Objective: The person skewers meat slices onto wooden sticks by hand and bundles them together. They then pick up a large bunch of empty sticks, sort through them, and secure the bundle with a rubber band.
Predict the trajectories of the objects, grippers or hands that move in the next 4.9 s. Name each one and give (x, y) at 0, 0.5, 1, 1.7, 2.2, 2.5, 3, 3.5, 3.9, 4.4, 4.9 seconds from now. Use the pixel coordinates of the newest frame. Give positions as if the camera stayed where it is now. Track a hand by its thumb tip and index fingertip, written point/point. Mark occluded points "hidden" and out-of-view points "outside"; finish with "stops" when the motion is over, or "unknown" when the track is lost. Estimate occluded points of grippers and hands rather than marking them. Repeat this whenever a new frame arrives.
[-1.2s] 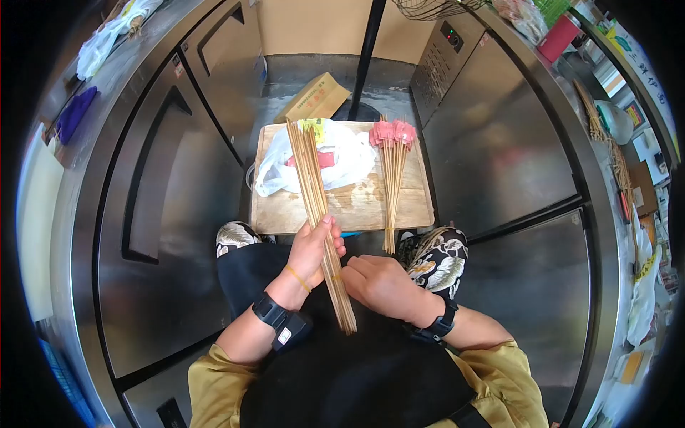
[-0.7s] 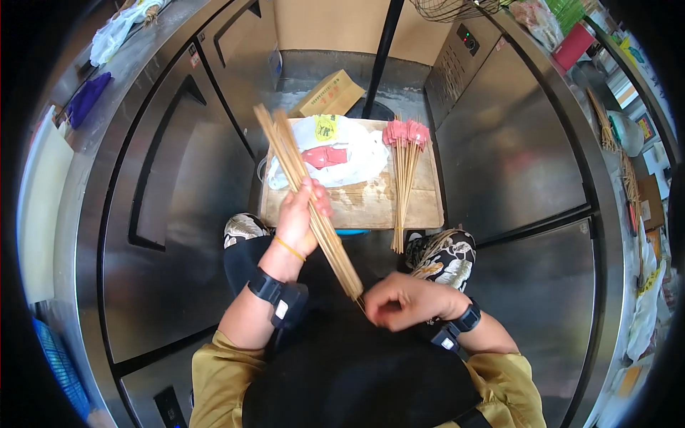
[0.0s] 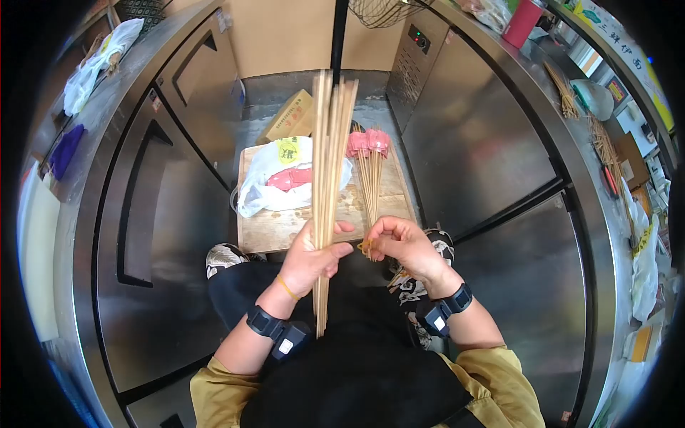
bunch of empty bamboo skewers: (326, 198) (328, 210) (326, 214) (318, 196) (338, 196) (323, 194) (271, 204) (308, 212) (314, 283) (389, 293) (390, 261)
yellow rubber band: (366, 247) (353, 251) (350, 248) (350, 245) (373, 238) (356, 267) (366, 277) (373, 284) hidden hidden hidden
left hand: (345, 245)/(337, 228) (352, 252)/(340, 239) (350, 250)/(339, 239) (344, 241)/(334, 224) (351, 262)/(347, 242) (342, 250)/(337, 234) (299, 206)/(296, 213) (332, 256)/(321, 220) (370, 290)/(370, 282) (373, 295)/(377, 285) (387, 283)/(391, 253)
right hand: (372, 243)/(371, 243) (357, 251)/(358, 249) (356, 249)/(359, 250) (356, 252)/(361, 249) (413, 204)/(407, 219) (383, 243)/(362, 244) (329, 302)/(320, 249) (358, 287)/(357, 280) (388, 299)/(386, 279) (400, 308)/(397, 276) (446, 236)/(439, 237)

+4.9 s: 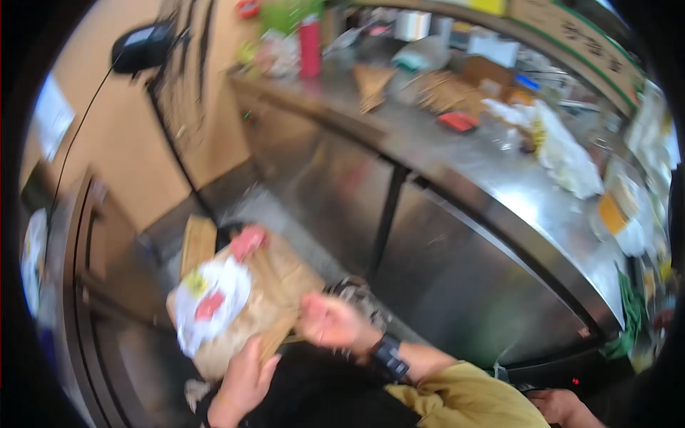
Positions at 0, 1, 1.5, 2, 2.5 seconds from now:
bunch of empty bamboo skewers: (268, 345) (227, 383) (227, 370) (200, 379) (212, 299)
left hand: (276, 361)/(265, 339) (259, 363)/(255, 340) (257, 367)/(265, 339) (255, 362)/(257, 352) (215, 370)/(209, 357)
right hand: (311, 297)/(303, 303) (301, 313)/(278, 297) (314, 292)/(282, 295) (275, 365)/(246, 334) (258, 331)/(257, 315)

